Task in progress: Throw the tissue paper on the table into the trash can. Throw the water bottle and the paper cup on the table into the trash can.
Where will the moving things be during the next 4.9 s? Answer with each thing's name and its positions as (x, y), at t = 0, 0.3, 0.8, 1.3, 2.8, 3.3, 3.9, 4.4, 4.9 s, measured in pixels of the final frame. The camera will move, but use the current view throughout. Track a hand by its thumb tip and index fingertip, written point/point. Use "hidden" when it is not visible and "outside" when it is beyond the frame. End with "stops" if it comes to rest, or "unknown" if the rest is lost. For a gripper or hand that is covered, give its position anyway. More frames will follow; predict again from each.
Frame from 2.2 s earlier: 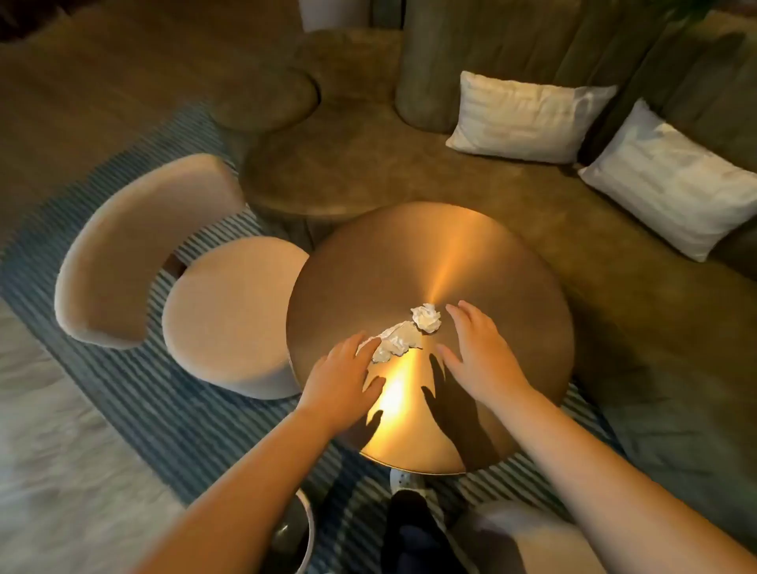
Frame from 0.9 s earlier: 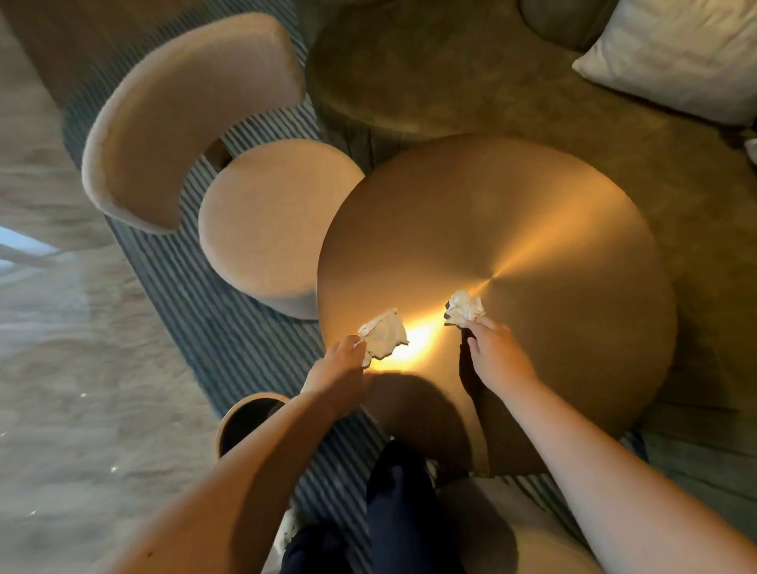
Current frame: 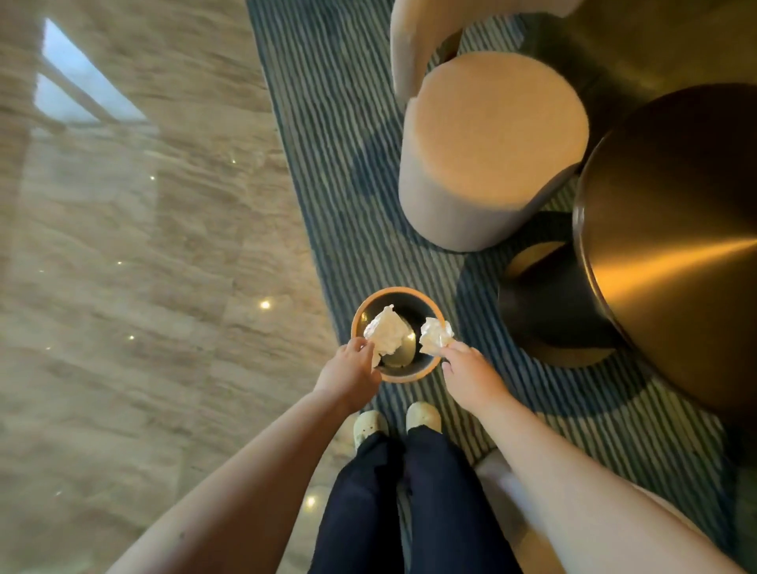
flattish crumpled white tissue: (386, 331) (392, 328) (393, 349) hidden hidden hidden hidden hidden hidden
balled-up white tissue: (435, 336) (421, 335) (410, 336) hidden hidden hidden hidden hidden hidden
left hand: (378, 366)/(375, 340) (383, 359)/(381, 327) (361, 280)/(347, 237) unknown
right hand: (446, 359)/(434, 350) (430, 354)/(418, 339) (445, 281)/(445, 253) unknown

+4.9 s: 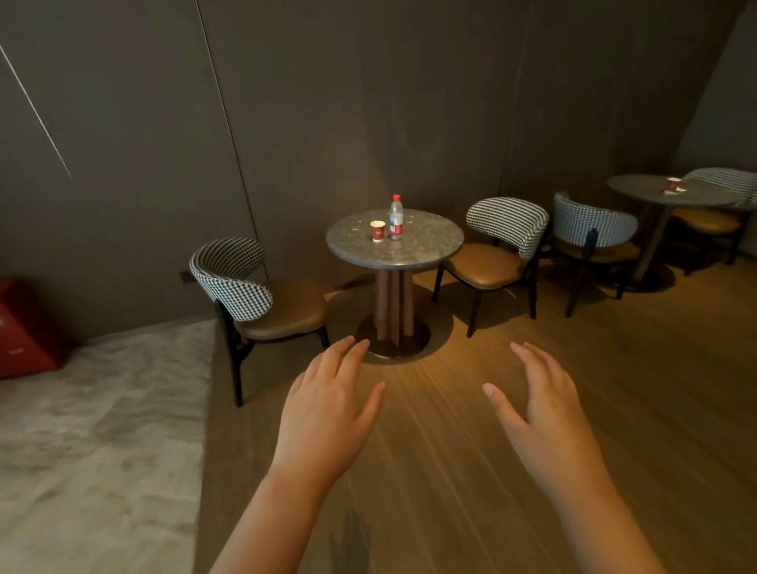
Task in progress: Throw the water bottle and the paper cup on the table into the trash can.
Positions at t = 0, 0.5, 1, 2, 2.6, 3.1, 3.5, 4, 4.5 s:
red paper cup: (377, 231) (377, 231) (377, 231) (378, 226) (385, 225) (443, 199) (483, 257) (527, 491) hidden
clear water bottle with red cap: (396, 218) (396, 218) (396, 218) (396, 218) (399, 215) (457, 213) (477, 281) (434, 539) hidden
left hand: (382, 382)/(365, 337) (348, 254)/(339, 237) (362, 208)/(356, 196) (378, 223)/(374, 214) (383, 223)/(383, 215) (435, 198)/(445, 183) (458, 246)/(489, 231) (478, 444)/(553, 439) unknown
right hand: (484, 381)/(513, 335) (398, 247)/(410, 226) (396, 207)/(408, 196) (388, 198)/(395, 190) (398, 199)/(403, 193) (451, 194)/(465, 185) (468, 242)/(488, 236) (451, 466)/(468, 506) unknown

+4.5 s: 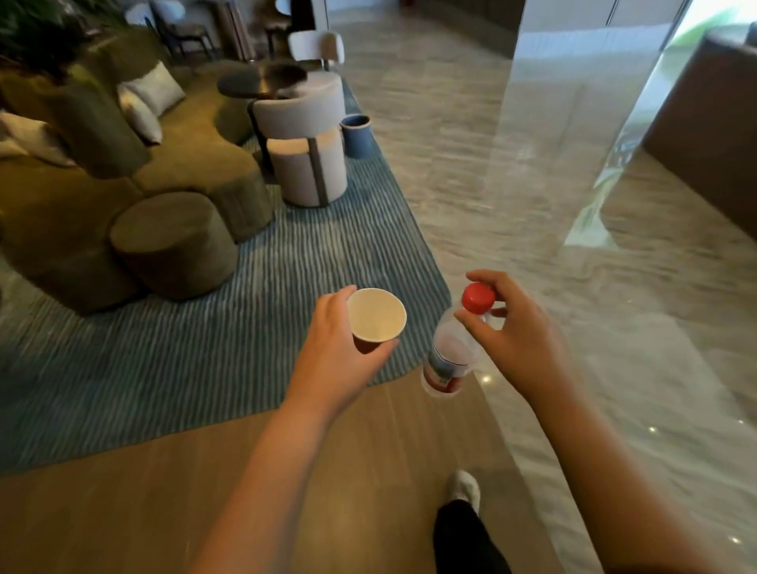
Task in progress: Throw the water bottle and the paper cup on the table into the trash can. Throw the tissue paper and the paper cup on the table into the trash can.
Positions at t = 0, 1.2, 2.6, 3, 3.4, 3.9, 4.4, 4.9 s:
red paper cup: (375, 320) (385, 101) (349, 68) (350, 83) (351, 116) (353, 142) stops
clear water bottle with red cap: (454, 347) (425, 102) (373, 65) (364, 76) (363, 111) (366, 137) stops
left hand: (400, 336)/(357, 281) (399, 73)/(382, 57) (356, 40)/(344, 36) (353, 57)/(344, 54) (352, 93)/(343, 91) (353, 120)/(346, 117) (347, 106)/(339, 103) (327, 18)/(317, 15)
right hand: (456, 312)/(465, 275) (423, 58)/(424, 49) (371, 34)/(370, 32) (364, 48)/(363, 46) (360, 87)/(360, 87) (360, 113)/(360, 114) (357, 99)/(356, 101) (335, 17)/(332, 15)

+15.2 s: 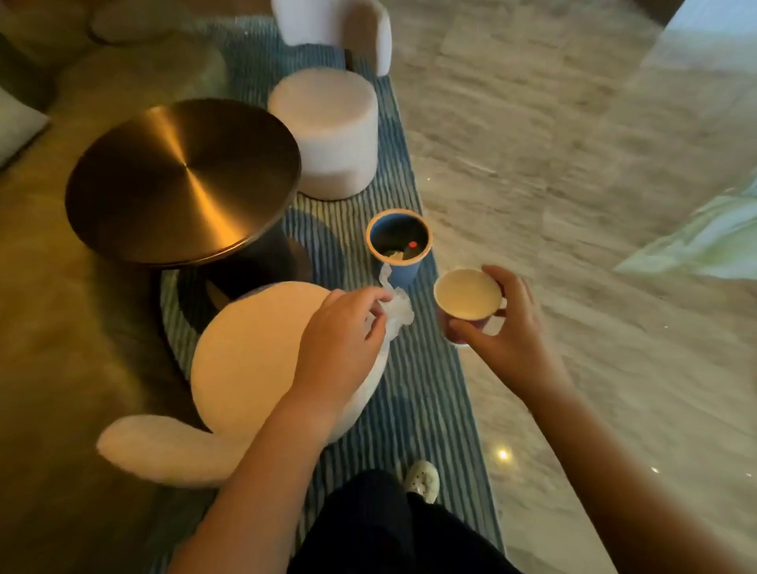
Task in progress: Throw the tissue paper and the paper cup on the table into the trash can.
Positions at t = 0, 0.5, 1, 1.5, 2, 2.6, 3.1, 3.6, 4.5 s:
thin crumpled white tissue: (395, 309) (386, 200) (393, 201) (393, 213) (399, 200) hidden hidden hidden hidden
red paper cup: (466, 303) (440, 202) (427, 204) (419, 217) (393, 226) (393, 226) hidden hidden hidden
left hand: (381, 314)/(392, 296) (378, 202)/(380, 193) (387, 207)/(387, 207) (397, 221)/(394, 218) (395, 204)/(392, 199) outside unknown
right hand: (449, 323)/(480, 269) (421, 188)/(432, 161) (419, 196)/(425, 175) (417, 209)/(416, 190) (405, 180)/(406, 162) outside outside unknown

